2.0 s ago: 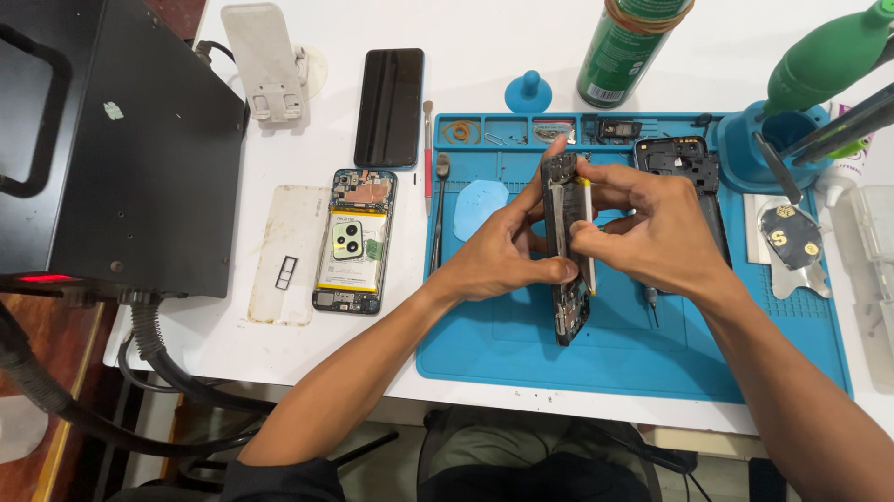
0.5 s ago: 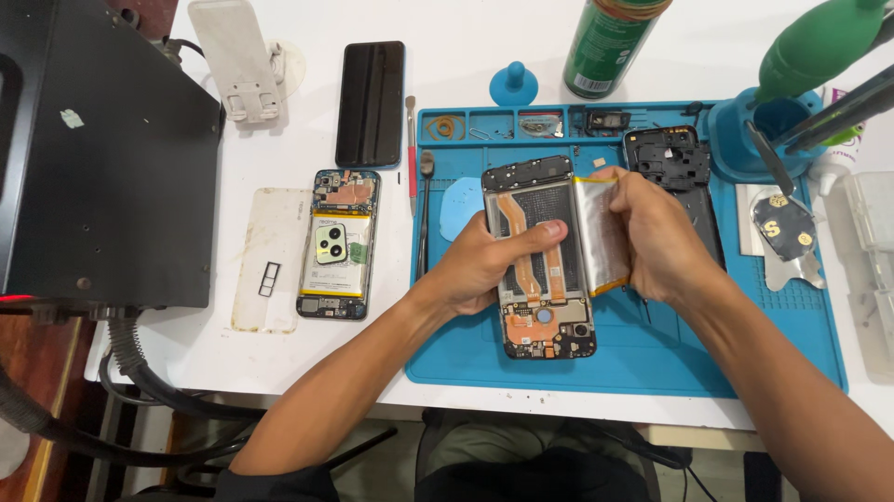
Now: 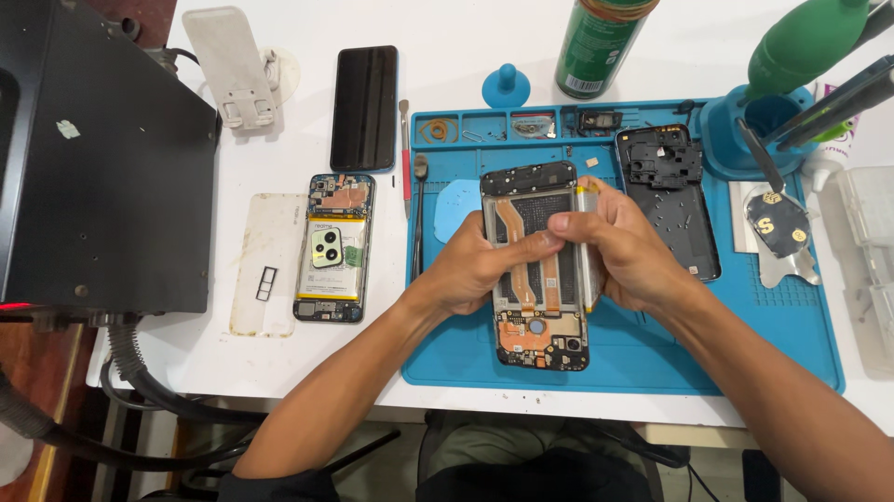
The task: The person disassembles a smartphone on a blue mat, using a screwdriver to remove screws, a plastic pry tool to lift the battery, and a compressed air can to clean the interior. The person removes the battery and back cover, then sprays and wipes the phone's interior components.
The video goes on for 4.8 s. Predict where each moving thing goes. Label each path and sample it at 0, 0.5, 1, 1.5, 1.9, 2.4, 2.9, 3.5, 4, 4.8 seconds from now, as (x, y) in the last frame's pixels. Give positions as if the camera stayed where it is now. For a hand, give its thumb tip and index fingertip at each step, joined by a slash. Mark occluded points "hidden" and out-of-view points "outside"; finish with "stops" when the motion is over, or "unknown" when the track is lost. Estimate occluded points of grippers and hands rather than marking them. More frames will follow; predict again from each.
phone chassis with circuit board: (535, 265) (533, 282) (506, 240) (511, 242) (516, 249) (519, 251) (520, 253) (516, 248) (515, 241) (557, 182)
white phone battery with yellow edges: (590, 248) (587, 268) (694, 188) (754, 151) (736, 137) (670, 149) (651, 142) (655, 149) stops
dark metal tweezers: (760, 155) (760, 155) (760, 155) (760, 155) (760, 155) (760, 155) (760, 155) (697, 207) (795, 159) (782, 162)
left hand: (549, 241)/(560, 229) (544, 256)/(559, 243) (521, 209)/(525, 208) (526, 208)/(531, 204) (533, 219)/(537, 215) (539, 222)/(541, 219) (541, 224)/(541, 219) (535, 220)/(537, 216) (531, 212)/(529, 206) (410, 156)/(534, 176)
right hand: (556, 219)/(555, 195) (580, 236)/(538, 262) (703, 134)/(639, 113) (733, 120)/(733, 98) (670, 174)/(740, 73) (633, 184)/(647, 121) (611, 149)/(661, 114) (704, 160)/(708, 155) (686, 165)/(707, 146) (641, 166)/(634, 141)

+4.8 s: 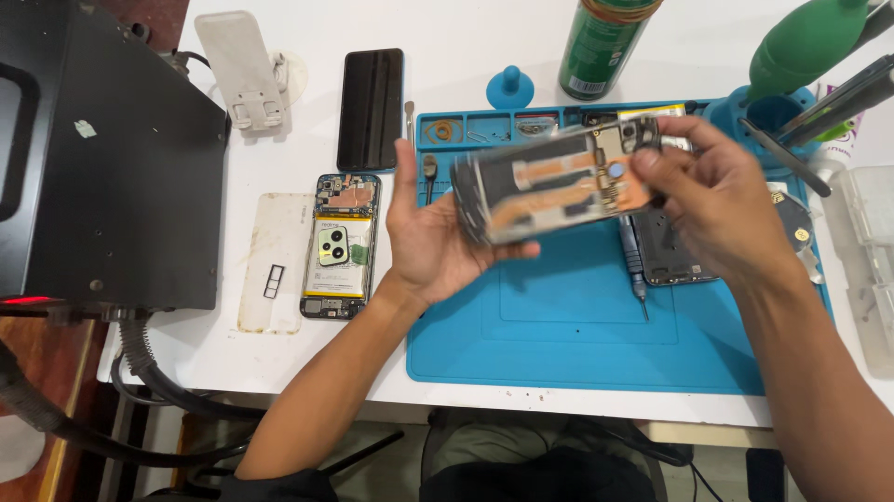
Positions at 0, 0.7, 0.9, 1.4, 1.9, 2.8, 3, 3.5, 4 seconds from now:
phone chassis with circuit board: (556, 179) (545, 227) (544, 227) (527, 229) (530, 230) (525, 234) stops
left hand: (410, 154)/(532, 172) (504, 234)/(543, 206) (502, 224)/(551, 220) (474, 201)/(554, 202) (476, 209)/(555, 207) (468, 206)/(552, 205) (465, 205)/(549, 204) (463, 197)/(562, 214) (470, 192)/(536, 200)
right hand: (639, 161)/(632, 137) (534, 249)/(563, 239) (516, 263)/(552, 259) (510, 254)/(529, 270) (513, 254)/(536, 273) (521, 252)/(545, 278) (521, 252)/(542, 275) (506, 268)/(537, 275) (508, 247)/(532, 272)

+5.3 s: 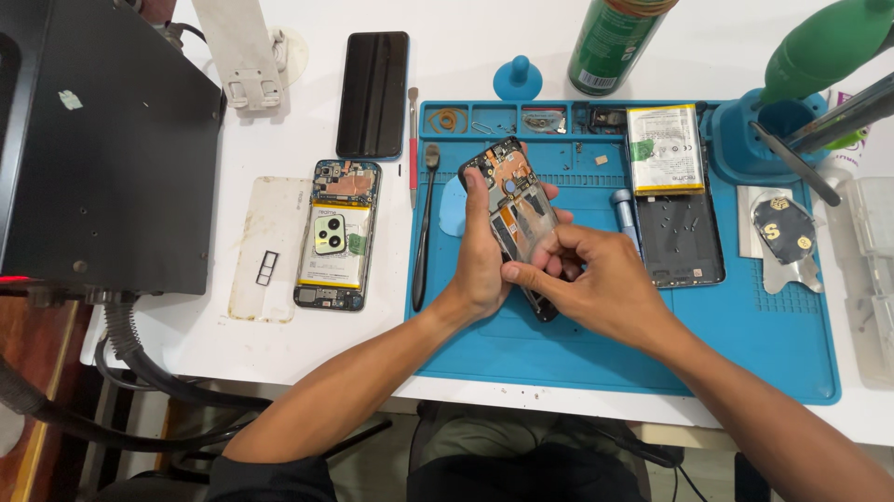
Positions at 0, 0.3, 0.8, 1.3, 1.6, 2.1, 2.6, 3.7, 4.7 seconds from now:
phone chassis with circuit board: (520, 226) (515, 228) (513, 225) (511, 213) (511, 212) (513, 213) (513, 211) (517, 206) (522, 213)
left hand: (466, 176)/(543, 179) (489, 182)/(519, 153) (484, 185)/(517, 149) (507, 178)/(520, 143) (500, 171)/(517, 144) (517, 174)/(530, 149) (538, 187)/(527, 133) (527, 193)/(514, 124) (533, 205)/(528, 133)
right hand: (514, 268)/(541, 282) (522, 255)/(538, 267) (509, 280)/(530, 262) (515, 258)/(529, 256) (514, 253)/(525, 251) (534, 238)/(549, 248) (546, 226)/(561, 237) (536, 266)/(541, 258) (554, 258)/(560, 252)

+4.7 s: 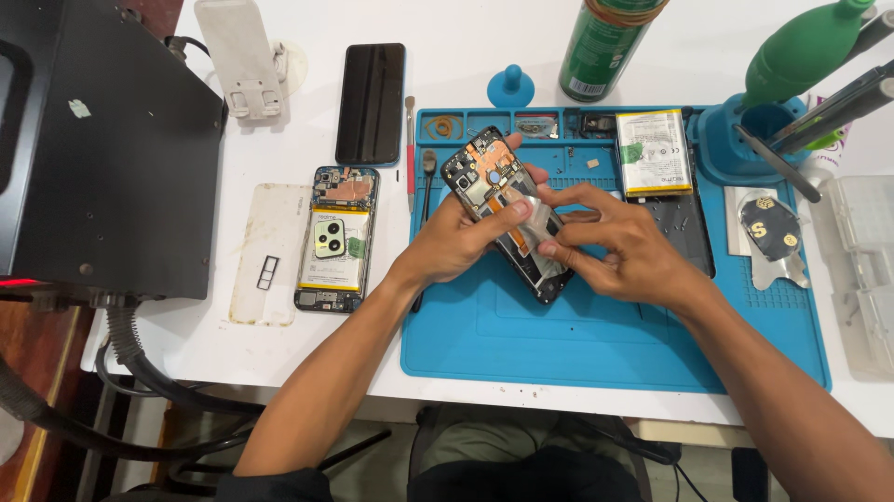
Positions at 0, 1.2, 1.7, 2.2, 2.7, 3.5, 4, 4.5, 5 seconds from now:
phone chassis with circuit board: (513, 213) (514, 215) (511, 203) (513, 211) (537, 235) (546, 246) (534, 231) (502, 203) (509, 201)
left hand: (523, 205)/(517, 136) (529, 219)/(529, 135) (525, 198)/(522, 128) (523, 191)/(529, 137) (512, 196)/(550, 157) (482, 185)/(567, 180) (467, 160)/(554, 155) (420, 155)/(491, 123) (437, 156)/(501, 124)
right hand: (545, 257)/(551, 251) (555, 248)/(565, 245) (560, 230)/(592, 230) (560, 232)/(566, 215) (558, 226)/(583, 191) (558, 235)/(564, 223) (573, 228)/(585, 219) (519, 303)/(531, 245) (524, 288)/(529, 238)

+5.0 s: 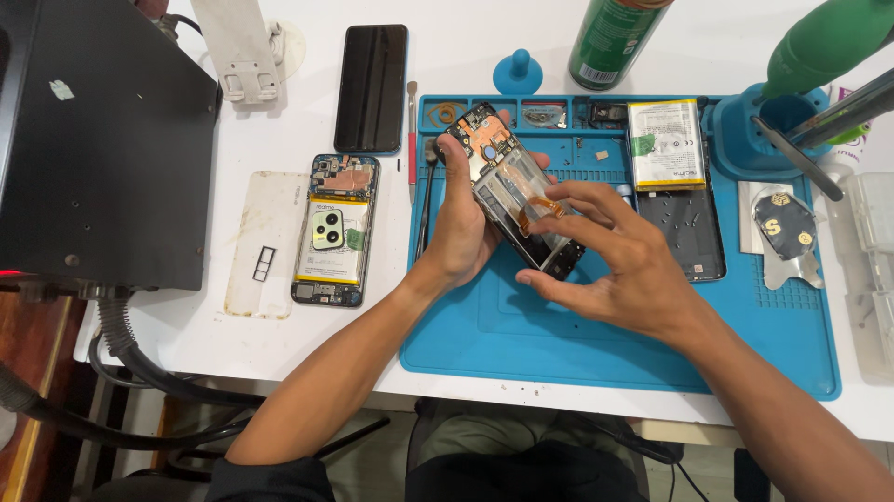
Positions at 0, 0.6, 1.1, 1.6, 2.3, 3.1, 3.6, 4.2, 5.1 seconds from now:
phone chassis with circuit board: (514, 192) (534, 193) (536, 193) (543, 193) (578, 191) (632, 198) (715, 151) (670, 170) (589, 212)
phone display panel with orange flex cable: hidden hidden (504, 197) (502, 204) (526, 213) (536, 215) (532, 222) (558, 234) hidden
left hand: (439, 144)/(507, 112) (540, 254)/(554, 164) (539, 252)/(560, 167) (523, 246)/(550, 193) (548, 213)/(556, 201) (550, 222)/(560, 202) (549, 224)/(544, 188) (571, 231)/(528, 164) (525, 156)/(600, 155)
right hand: (527, 284)/(534, 232) (553, 277)/(555, 226) (559, 274)/(559, 229) (579, 261)/(578, 215) (593, 254)/(594, 146) (646, 175)/(631, 139) (725, 127)/(703, 93) (690, 152)/(676, 123) (599, 177)/(599, 148)

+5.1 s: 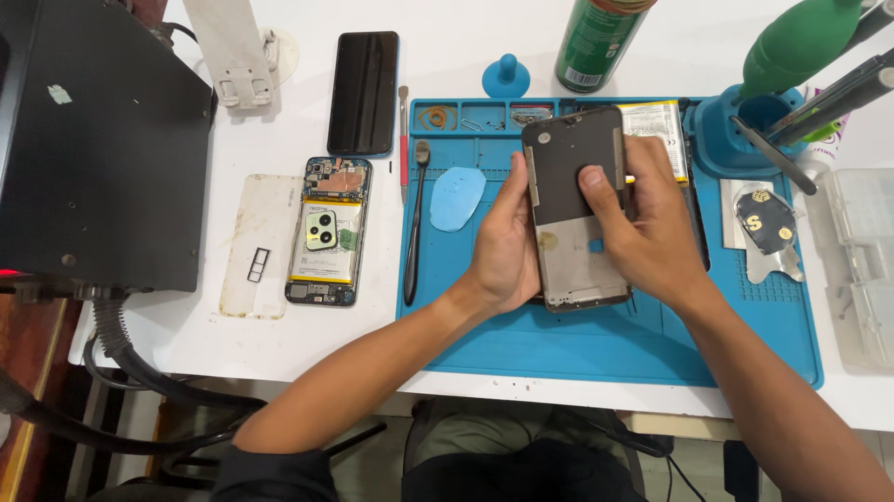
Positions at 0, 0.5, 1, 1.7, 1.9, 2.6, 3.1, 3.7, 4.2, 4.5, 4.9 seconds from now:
phone chassis with circuit board: (577, 209) (546, 213) (523, 194) (530, 203) (543, 211) (548, 228) (544, 221) (523, 202) (522, 203) (518, 198) (522, 204)
green spray can: (596, 43) (596, 43) (597, 46) (716, 274) (831, 430) (684, 297) (708, 293) (758, 415) (733, 319) (742, 439) (714, 284)
left hand: (514, 156)/(586, 155) (487, 148)/(585, 147) (459, 131)/(563, 134) (469, 136)/(567, 139) (489, 145)/(582, 146) (499, 159)/(574, 145) (489, 158)/(547, 122) (460, 137)/(516, 95) (459, 140)/(511, 97) (454, 135)/(512, 95) (463, 142)/(515, 98)
right hand: (585, 175)/(584, 147) (624, 82)/(700, 17) outside (677, 250)/(749, 99) (699, 323)/(762, 199) (606, 248)/(659, 133) (637, 238)/(684, 125) (674, 367)/(687, 258) (657, 284)/(698, 167) (634, 403)/(610, 286) (626, 258)/(645, 137)

